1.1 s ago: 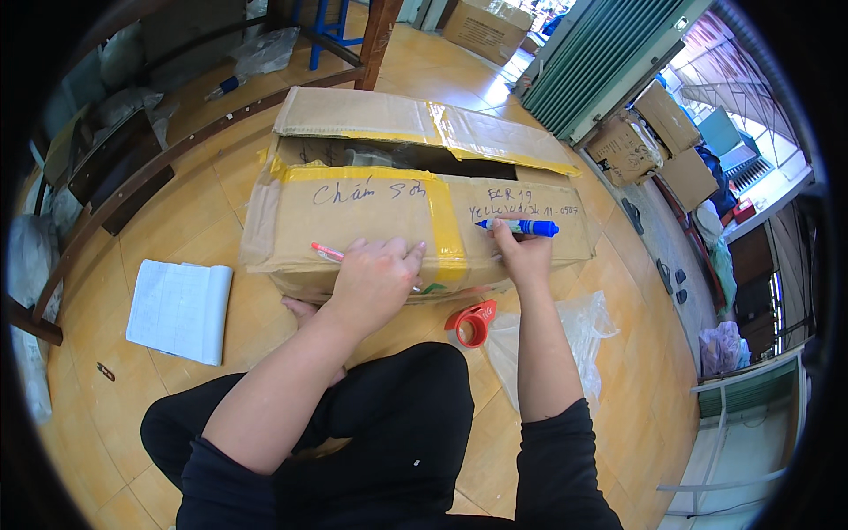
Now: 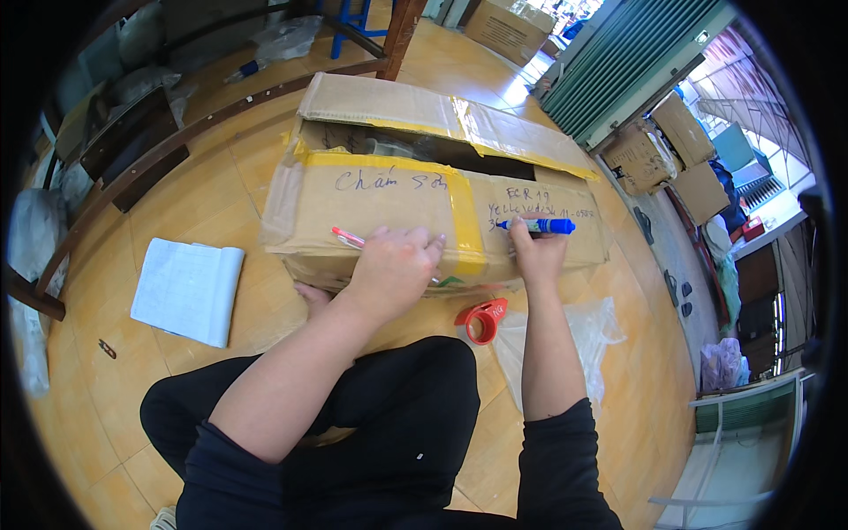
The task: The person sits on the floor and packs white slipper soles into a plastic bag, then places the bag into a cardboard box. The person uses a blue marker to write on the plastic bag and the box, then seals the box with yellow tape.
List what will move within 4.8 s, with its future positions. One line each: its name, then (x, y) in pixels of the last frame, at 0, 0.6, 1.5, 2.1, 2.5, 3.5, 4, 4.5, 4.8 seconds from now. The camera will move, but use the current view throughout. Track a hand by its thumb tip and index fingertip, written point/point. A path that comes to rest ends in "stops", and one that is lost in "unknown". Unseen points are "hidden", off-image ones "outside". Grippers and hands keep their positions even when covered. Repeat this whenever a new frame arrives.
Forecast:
blue marker: (538, 225) (563, 223) (557, 227) (570, 226) (565, 231) (547, 236) (538, 235) stops
red ballpoint pen: (356, 241) (392, 225) (393, 223) (392, 221) (383, 228) (352, 239) stops
left hand: (433, 272)/(438, 241) (448, 255)/(444, 250) (451, 255)/(445, 250) (448, 254)/(444, 248) (445, 261)/(442, 258) (433, 272)/(439, 240) stops
right hand: (518, 218)/(521, 218) (542, 217)/(544, 216) (537, 222)/(536, 222) (554, 221)/(552, 218) (542, 227)/(545, 231) (521, 229)/(522, 230) (515, 229)/(515, 231) stops

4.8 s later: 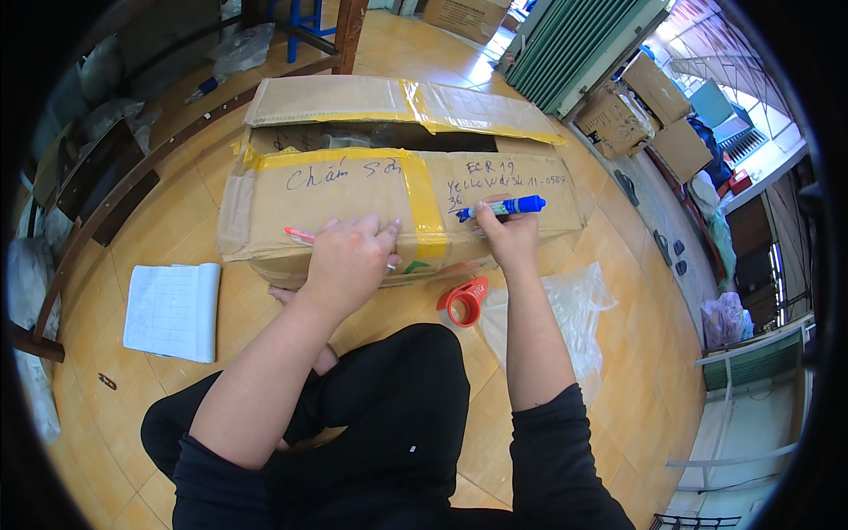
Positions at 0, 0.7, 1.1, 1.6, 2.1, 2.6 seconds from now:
blue marker: (504, 208) (531, 200) (518, 197) (520, 198) (528, 195) (536, 201)
right hand: (477, 205)/(480, 206) (502, 194)/(501, 196) (493, 195)/(496, 193) (496, 193)/(500, 192) (501, 190)/(506, 193) (512, 199)/(519, 198)

